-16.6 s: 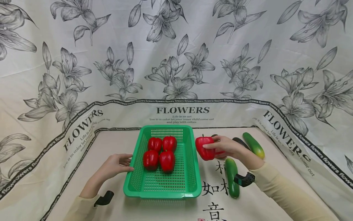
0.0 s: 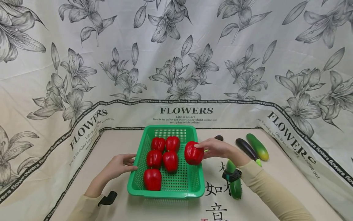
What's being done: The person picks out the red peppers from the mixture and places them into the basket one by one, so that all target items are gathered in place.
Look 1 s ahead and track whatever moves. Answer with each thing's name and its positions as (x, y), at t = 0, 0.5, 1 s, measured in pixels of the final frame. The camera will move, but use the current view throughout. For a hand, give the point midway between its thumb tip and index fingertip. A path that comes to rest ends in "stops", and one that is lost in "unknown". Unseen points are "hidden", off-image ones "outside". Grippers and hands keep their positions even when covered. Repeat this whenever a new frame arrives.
red bell pepper: (194, 153) (187, 154) (181, 158)
right hand: (203, 147) (197, 149) (190, 152)

